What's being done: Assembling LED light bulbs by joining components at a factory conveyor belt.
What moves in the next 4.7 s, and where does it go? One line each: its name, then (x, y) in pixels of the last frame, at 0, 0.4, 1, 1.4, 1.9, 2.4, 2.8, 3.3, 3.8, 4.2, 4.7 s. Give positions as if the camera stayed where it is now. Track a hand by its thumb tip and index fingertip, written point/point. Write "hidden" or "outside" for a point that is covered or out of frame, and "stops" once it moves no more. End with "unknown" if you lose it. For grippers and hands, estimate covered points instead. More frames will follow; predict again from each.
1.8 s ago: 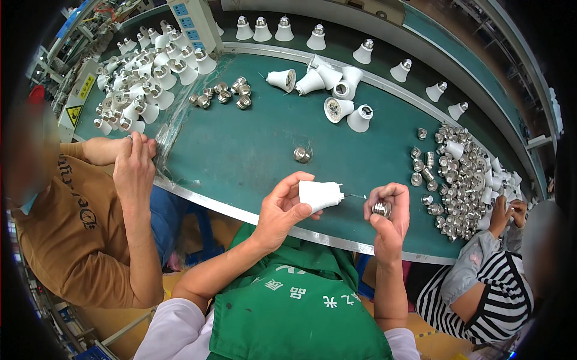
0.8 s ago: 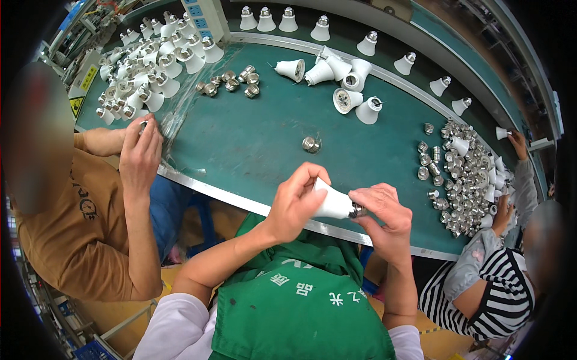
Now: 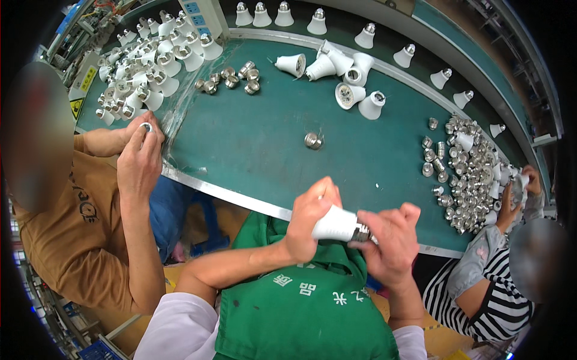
white bulb housing: (334, 224) (357, 149) (393, 82) (405, 55) stops
metal screw base: (362, 232) (386, 139) (407, 72) (413, 46) stops
white bulb housing: (371, 105) (371, 105) (371, 105) (371, 105) (366, 123) (350, 171) (336, 183) (325, 192) (331, 184) (337, 191) (340, 193)
left hand: (325, 201)/(333, 211) (321, 177)/(325, 150) (340, 211)/(339, 191) (336, 219)/(338, 201) (332, 202)/(326, 168) (345, 188)/(347, 154) (332, 210)/(325, 167) (317, 215)/(307, 182) (323, 207)/(323, 172) (329, 181)/(340, 179) (324, 175)/(339, 182)
right hand: (352, 241)/(365, 214) (392, 158)/(390, 133) (432, 71)/(436, 59) (381, 125)/(391, 92) (365, 127)/(371, 110) (388, 186)/(398, 170) (367, 212)/(372, 197) (350, 223)/(353, 213) (349, 209)/(354, 198) (367, 190)/(355, 192) (356, 203)/(352, 198)

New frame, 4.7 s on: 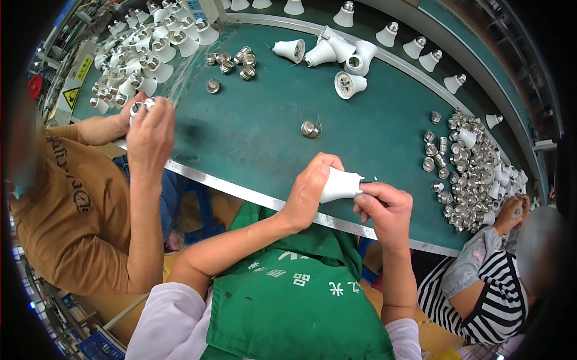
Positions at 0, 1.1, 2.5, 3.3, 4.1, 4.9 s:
white bulb housing: (340, 184) (343, 196) (341, 196) (342, 194) (341, 206) (449, 92)
metal screw base: hidden hidden (386, 177) (370, 207) (368, 219) (465, 96)
left hand: (325, 165)/(340, 172) (335, 218)/(340, 176) (334, 216)/(333, 171) (330, 196)/(341, 170) (339, 199)/(348, 191) (335, 218)/(336, 191)
right hand: (357, 195)/(353, 190) (365, 206)/(365, 202) (382, 186)/(393, 166) (367, 214)/(373, 192) (358, 228)/(371, 204) (460, 98)/(469, 94)

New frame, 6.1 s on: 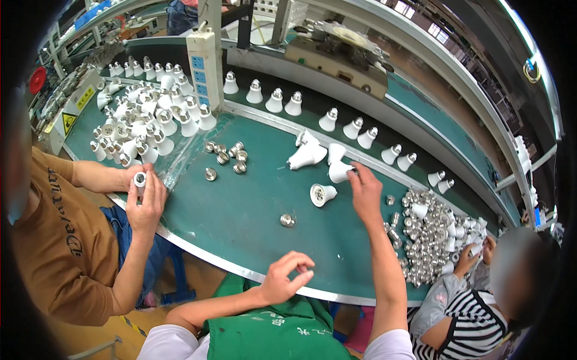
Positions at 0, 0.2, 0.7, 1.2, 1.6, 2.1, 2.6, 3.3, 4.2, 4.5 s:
white bulb housing: (340, 171) (322, 243) (312, 254) (305, 251) (301, 259) (302, 267) (310, 264) (289, 259) (300, 244) (304, 245)
metal screw base: hidden hidden hidden (348, 268) (346, 271) (343, 275) (340, 279) hidden hidden hidden
left hand: (310, 274)/(311, 266) (305, 238)/(322, 234) (298, 243)/(319, 243) (298, 257)/(302, 232) (296, 271)/(296, 236) (296, 249)/(310, 259) (300, 248)/(312, 256) (284, 254)/(291, 238) (298, 242)/(300, 227) (299, 246)/(303, 231)
right hand: (350, 174)/(352, 165) (340, 235)/(333, 226) (384, 203)/(389, 198) (330, 270)/(334, 258) (315, 277)/(320, 269) (321, 269)/(317, 268) (322, 268)/(324, 265) (312, 247)/(311, 249) (323, 243)/(321, 240) (325, 245)/(323, 241)

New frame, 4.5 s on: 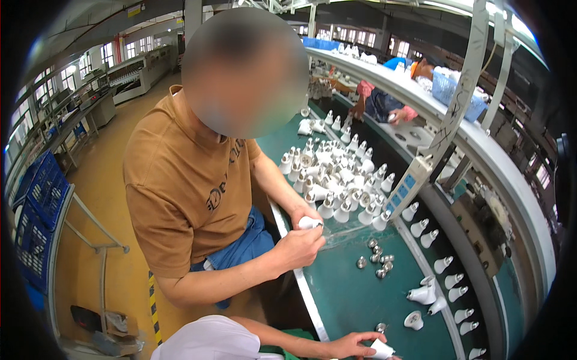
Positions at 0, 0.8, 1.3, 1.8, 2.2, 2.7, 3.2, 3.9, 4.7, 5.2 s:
white bulb housing: (380, 350) (387, 345) (381, 350) (382, 353) (382, 354) (383, 353) outside outside (462, 331) (467, 323)
metal screw base: hidden outside outside outside outside outside outside outside (466, 341) (475, 321)
left hand: (374, 349)/(383, 342) (374, 348)/(384, 337) (371, 344)/(378, 342) (369, 355)/(378, 345) outside/(378, 346) (370, 355)/(376, 345) outside (373, 348)/(369, 355) outside/(384, 340) outside/(377, 357)
right hand: (389, 359)/(389, 356) (383, 359)/(385, 358) outside outside outside outside outside outside (459, 344)/(469, 337) (438, 322)/(449, 314)

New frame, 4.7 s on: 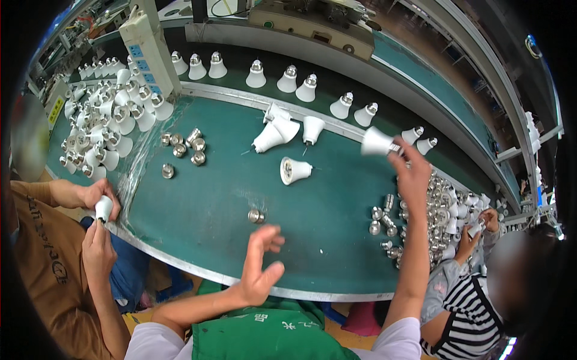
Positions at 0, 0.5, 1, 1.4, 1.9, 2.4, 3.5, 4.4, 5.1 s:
metal screw base: (396, 148) (382, 127) stops
white bulb housing: (295, 170) (295, 170) (289, 266) (293, 259) (286, 273) (290, 275) (287, 275) (296, 279) (299, 284)
left hand: (280, 268)/(272, 229) (286, 274)/(285, 253) (286, 270)/(286, 238) (278, 262)/(293, 244) (280, 289)/(285, 244) (268, 269)/(293, 251) (284, 280)/(281, 249) (298, 287)/(291, 264) (288, 291)/(294, 259)
right hand: (391, 157)/(396, 141) (336, 145)/(343, 126) (295, 273)/(293, 253) (366, 225)/(378, 213) (337, 271)/(332, 268) (301, 284)/(300, 263) (321, 272)/(320, 277) (314, 276)/(315, 275) (319, 287)/(320, 285)

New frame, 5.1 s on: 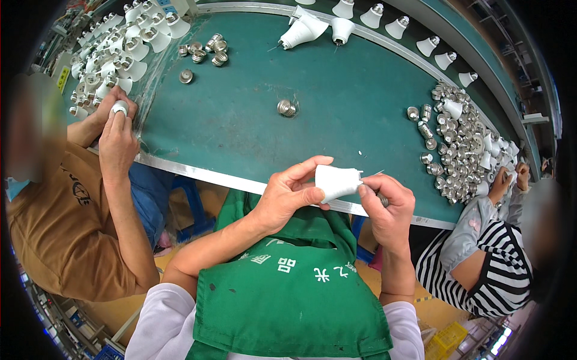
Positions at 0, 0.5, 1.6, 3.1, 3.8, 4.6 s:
white bulb housing: (337, 182) (343, 177) (343, 184) (342, 157) (398, 24) (391, 17)
metal screw base: (382, 199) (393, 193) (367, 190) (371, 157) (394, 62) (398, 9)
white bulb housing: (342, 30) (342, 30) (342, 30) (342, 30) (342, 30) (348, 141)
left hand: (324, 192)/(328, 158) (328, 194)/(329, 156) (326, 189)/(329, 164) (310, 152)/(318, 132) (328, 199)/(328, 182) (302, 133)/(340, 138)
right hand: (359, 189)/(361, 187) (375, 191)/(376, 178) (353, 202)/(362, 178) (363, 170)/(366, 143) (405, 28)/(408, 15) (356, 159)/(338, 124)

